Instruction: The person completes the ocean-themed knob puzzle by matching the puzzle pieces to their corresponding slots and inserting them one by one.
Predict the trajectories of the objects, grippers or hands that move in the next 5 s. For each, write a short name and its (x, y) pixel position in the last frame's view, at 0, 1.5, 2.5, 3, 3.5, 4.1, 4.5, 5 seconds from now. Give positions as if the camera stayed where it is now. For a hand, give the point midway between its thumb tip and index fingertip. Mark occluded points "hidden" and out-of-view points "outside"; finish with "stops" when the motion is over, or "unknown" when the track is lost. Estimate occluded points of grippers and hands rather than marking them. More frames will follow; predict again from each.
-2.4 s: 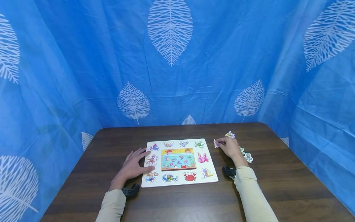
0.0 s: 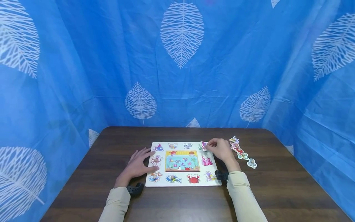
purple fish puzzle piece: (205, 146) (170, 146) (161, 148) stops
right hand: (208, 146) (171, 147) (162, 149) (160, 148) (158, 148) (159, 149) (163, 143) (174, 137)

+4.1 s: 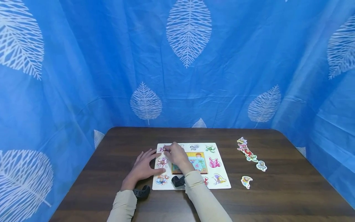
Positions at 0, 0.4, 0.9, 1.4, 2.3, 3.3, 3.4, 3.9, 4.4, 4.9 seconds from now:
red crab puzzle piece: (248, 153) (248, 153) (248, 153) (248, 153) (248, 153) (248, 154) (248, 153) (246, 153) (240, 152) (230, 157)
right hand: (165, 150) (169, 145) (180, 138) (197, 138) (229, 140) (251, 151) (250, 151) (249, 154) (243, 153) (233, 158)

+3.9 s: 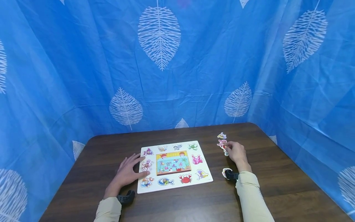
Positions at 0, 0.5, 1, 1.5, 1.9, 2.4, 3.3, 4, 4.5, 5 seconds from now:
red crab puzzle piece: (225, 147) (219, 147) (210, 152) (197, 159) (190, 168) (187, 175) (185, 178) stops
right hand: (228, 147) (222, 147) (213, 153) (201, 160) (194, 169) (189, 176) (186, 181) (186, 181) (194, 176) (211, 156)

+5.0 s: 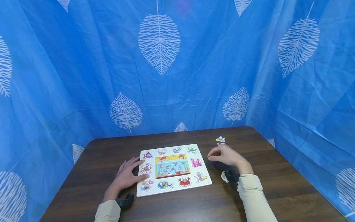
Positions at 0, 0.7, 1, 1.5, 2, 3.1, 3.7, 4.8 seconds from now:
green turtle puzzle piece: (227, 157) (227, 157) (227, 158) (227, 158) (224, 157) (199, 151) (192, 149) (191, 148)
right hand: (210, 159) (228, 152) (227, 156) (229, 157) (227, 158) (203, 151) (195, 150) (192, 148)

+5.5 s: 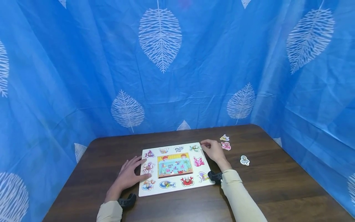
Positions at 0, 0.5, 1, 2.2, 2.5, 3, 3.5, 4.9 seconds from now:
pink fish puzzle piece: (226, 146) (226, 146) (225, 146) (210, 150) (206, 154) (198, 161) stops
right hand: (203, 145) (223, 142) (228, 144) (212, 149) (208, 155) (201, 161) (199, 162) (201, 160)

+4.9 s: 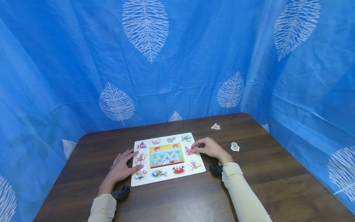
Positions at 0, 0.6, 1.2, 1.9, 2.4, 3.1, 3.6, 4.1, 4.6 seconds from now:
gray sea animal puzzle piece: (235, 147) (235, 147) (235, 147) (231, 147) (220, 142) (201, 138) (189, 138) (179, 138) (171, 139)
right hand: (193, 150) (213, 144) (234, 145) (235, 147) (224, 143) (205, 139) (193, 138) (183, 138) (175, 139)

